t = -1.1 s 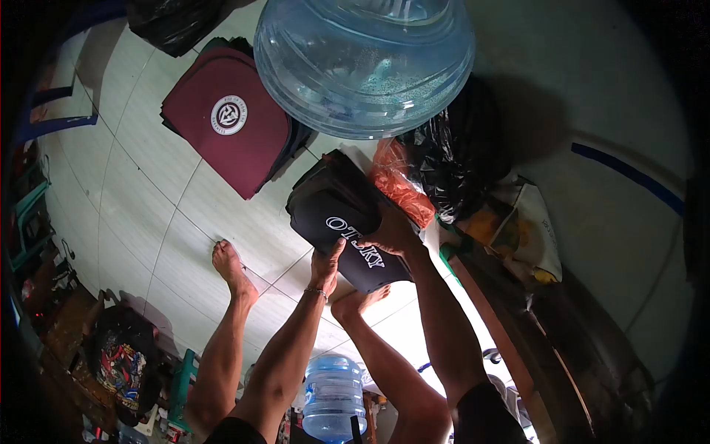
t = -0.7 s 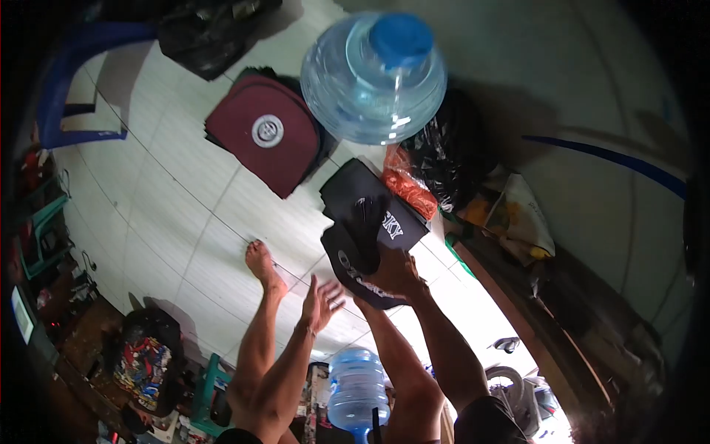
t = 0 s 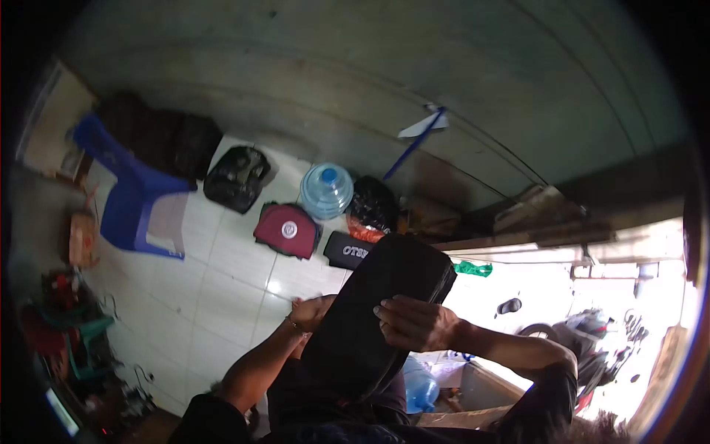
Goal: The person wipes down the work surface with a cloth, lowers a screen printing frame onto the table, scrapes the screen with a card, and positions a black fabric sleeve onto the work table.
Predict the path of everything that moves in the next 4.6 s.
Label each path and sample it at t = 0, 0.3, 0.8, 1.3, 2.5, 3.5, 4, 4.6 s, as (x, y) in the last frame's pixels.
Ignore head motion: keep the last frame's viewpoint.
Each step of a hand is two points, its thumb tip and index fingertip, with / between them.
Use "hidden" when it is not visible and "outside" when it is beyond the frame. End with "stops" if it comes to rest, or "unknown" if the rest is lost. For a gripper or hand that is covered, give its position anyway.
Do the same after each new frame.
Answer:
stack of black fabric sleeves: (375, 316) (394, 372) (373, 412) (372, 437) outside outside outside outside
left hand: (335, 297)/(352, 294) (371, 361)/(376, 356) (378, 418)/(380, 401) (389, 443)/(394, 430) outside outside outside outside
right hand: (392, 321)/(393, 322) (432, 374)/(430, 368) (369, 416)/(361, 409) (369, 443)/(365, 429) outside outside outside outside

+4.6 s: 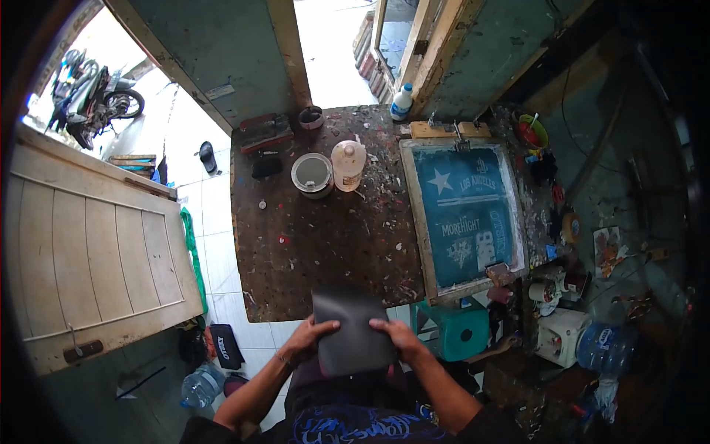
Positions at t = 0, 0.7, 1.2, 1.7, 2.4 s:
stack of black fabric sleeves: (352, 332) (355, 270) (354, 257) stops
left hand: (339, 323)/(340, 314) (348, 286)/(340, 271) (347, 265)/(330, 254) (327, 288)/(318, 279) (449, 295)/(443, 291)
right hand: (372, 319)/(367, 322) (371, 282)/(377, 268) (364, 265)/(376, 251) (413, 323)/(419, 316) (500, 285)/(500, 269)

